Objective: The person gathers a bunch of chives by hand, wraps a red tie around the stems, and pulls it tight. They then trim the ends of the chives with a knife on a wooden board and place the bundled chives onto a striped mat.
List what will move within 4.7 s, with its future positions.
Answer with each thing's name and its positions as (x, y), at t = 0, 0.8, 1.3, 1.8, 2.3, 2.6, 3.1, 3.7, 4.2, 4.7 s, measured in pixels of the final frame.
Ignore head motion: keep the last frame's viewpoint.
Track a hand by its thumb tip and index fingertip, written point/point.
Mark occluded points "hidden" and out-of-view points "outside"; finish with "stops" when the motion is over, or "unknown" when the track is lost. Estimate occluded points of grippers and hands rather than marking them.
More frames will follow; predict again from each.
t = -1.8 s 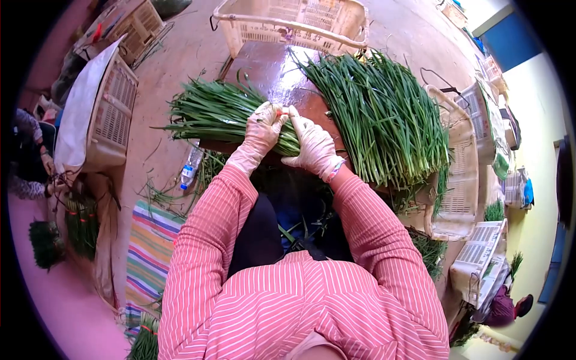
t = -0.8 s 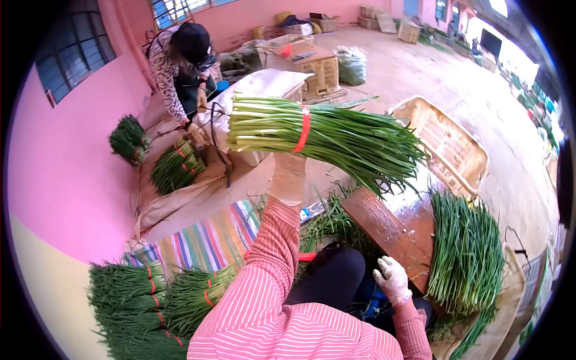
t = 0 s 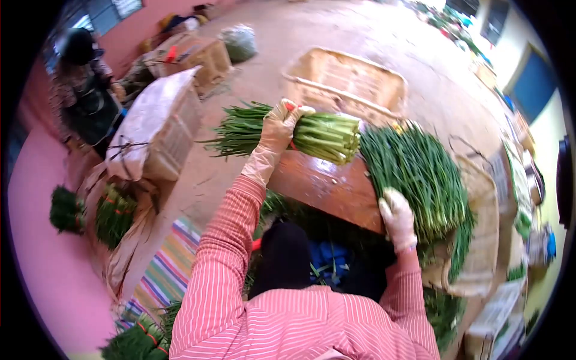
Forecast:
bunch of green chives: (286, 131) (299, 169) (298, 166) (298, 165) (298, 163) (299, 162) (299, 164) (303, 166) (306, 166) (310, 172)
red tie: (290, 110) (331, 172) (332, 174) (325, 178) (330, 176) (327, 176) (329, 174) (330, 177) (325, 181) (327, 176)
left hand: (305, 109)/(301, 115) (333, 176)/(335, 172) (331, 178)/(331, 173) (330, 179)/(330, 175) (328, 180)/(328, 175) (327, 173)/(328, 170) (334, 178)/(329, 167) (328, 186)/(320, 180) (329, 167)/(328, 158) (333, 180)/(321, 174)
right hand: (381, 202)/(387, 191) (334, 174)/(334, 173) (334, 168)/(333, 172) (332, 175)/(332, 174) (335, 172)/(335, 172) (336, 176)/(339, 177) (330, 169)/(332, 171) (332, 169)/(334, 171) (332, 181)/(332, 176) (365, 180)/(365, 177)

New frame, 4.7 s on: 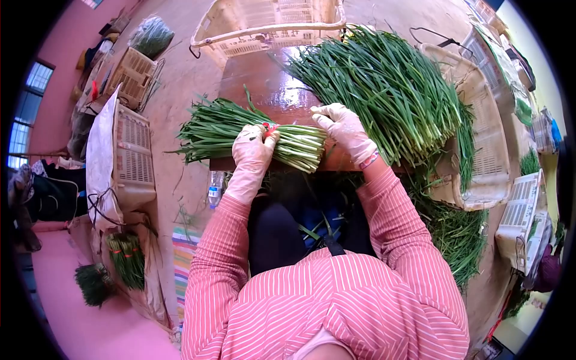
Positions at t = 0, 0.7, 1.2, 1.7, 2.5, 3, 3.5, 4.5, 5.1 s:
bunch of green chives: (248, 137) (208, 108) (90, 167) (94, 133) (234, 143) (237, 142) (233, 141) (248, 139) (247, 137)
red tie: (269, 131) (169, 116) (74, 177) (111, 126) (277, 134) (276, 143) stops
left hand: (277, 133)/(262, 133) (171, 120)/(172, 118) (61, 196)/(58, 178) (70, 149)/(72, 138) (282, 143)/(276, 140) (274, 145)/(266, 141) (269, 134)/(265, 134) (276, 142)/(271, 137) (274, 130)/(275, 125)
right hand: (315, 118)/(315, 113) (328, 126)/(327, 120) (328, 132)/(326, 127) (332, 130)/(329, 124) (277, 131)/(262, 131) (269, 128)/(261, 125) (283, 141)/(288, 139) (286, 127)/(285, 126) (283, 138)/(287, 136)

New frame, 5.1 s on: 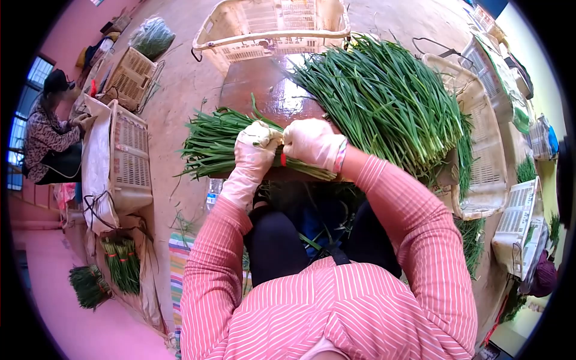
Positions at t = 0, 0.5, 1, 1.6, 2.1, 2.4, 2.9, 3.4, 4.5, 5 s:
bunch of green chives: (252, 146) (253, 148) (252, 145) (257, 149) (262, 147) (280, 148) (260, 144) (286, 155) (254, 155) (250, 154)
red tie: (284, 157) (286, 149) (283, 160) (283, 160) (281, 154) (279, 147) (253, 140) (281, 152) hidden (261, 138)
cleaver knife: hidden hidden hidden hidden hidden (436, 277) (393, 274) (389, 274) (382, 152) (358, 146)
left hand: (280, 140)/(281, 135) (289, 152)/(273, 155) (281, 133)/(282, 129) (285, 146)/(273, 151) (281, 142)/(271, 149) (278, 142)/(270, 148) (246, 131)/(236, 129) (275, 151)/(264, 137) (311, 160)/(293, 111) (307, 163)/(293, 115)
right hand: (290, 148)/(292, 146) (279, 146)/(276, 134) (282, 151)/(286, 149) (289, 141)/(291, 133) (286, 142)/(295, 126) (474, 180)/(474, 171) (389, 293)/(388, 292) (381, 289)/(382, 290) (386, 192)/(379, 195) (364, 171)/(364, 174)

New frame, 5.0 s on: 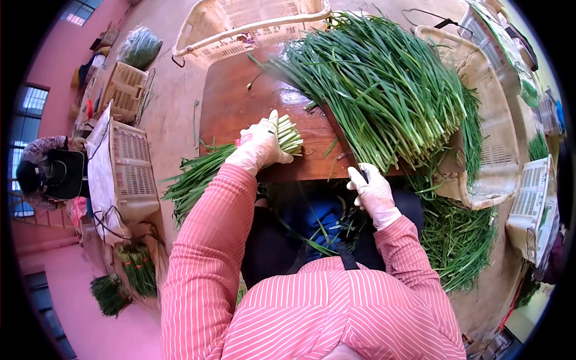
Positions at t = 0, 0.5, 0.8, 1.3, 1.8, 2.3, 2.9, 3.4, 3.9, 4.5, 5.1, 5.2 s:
bunch of green chives: (229, 160) (229, 161) (227, 159) (233, 155) (232, 157) (231, 156) (236, 154) (235, 155) (237, 164) (150, 271) (302, 359) (302, 337)
red tie: (239, 142) (239, 149) (239, 148) (239, 149) (238, 149) (238, 148) (239, 144) (239, 147) (209, 185) (154, 274) hidden hidden
cleaver knife: (342, 139) (308, 151) (307, 151) (299, 146) (286, 123) (279, 112) (317, 133) (290, 128) (385, 145) (429, 240) hidden hidden
left hand: (289, 163)/(271, 112) (289, 158)/(277, 130) (290, 158)/(277, 130) (292, 160)/(278, 130) (289, 157)/(278, 129) (292, 157)/(276, 129) (288, 160)/(277, 126) (289, 159)/(276, 124) (282, 162)/(268, 128) (127, 252)/(87, 209) (336, 354)/(313, 288) (327, 314)/(295, 264)
right hand: (350, 167)/(354, 169) (330, 184)/(324, 184) (326, 186)/(323, 186) (312, 174)/(314, 179) (304, 162)/(304, 160) (301, 161)/(298, 145) (325, 158)/(321, 166) (304, 158)/(306, 166) (387, 191)/(389, 172) (420, 253)/(425, 253) outside/(320, 357) outside/(287, 329)

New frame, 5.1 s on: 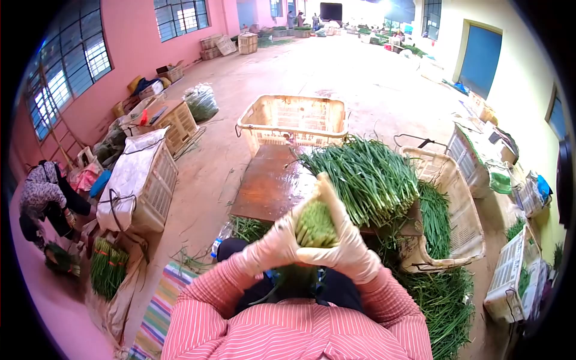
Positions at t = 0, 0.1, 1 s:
bunch of green chives: (311, 243) (308, 246) (272, 189)
left hand: (329, 253)/(324, 190) (320, 257)/(314, 199) (240, 196)/(294, 177)
right hand: (301, 258)/(332, 179) (291, 264)/(317, 190) (277, 214)/(314, 138)

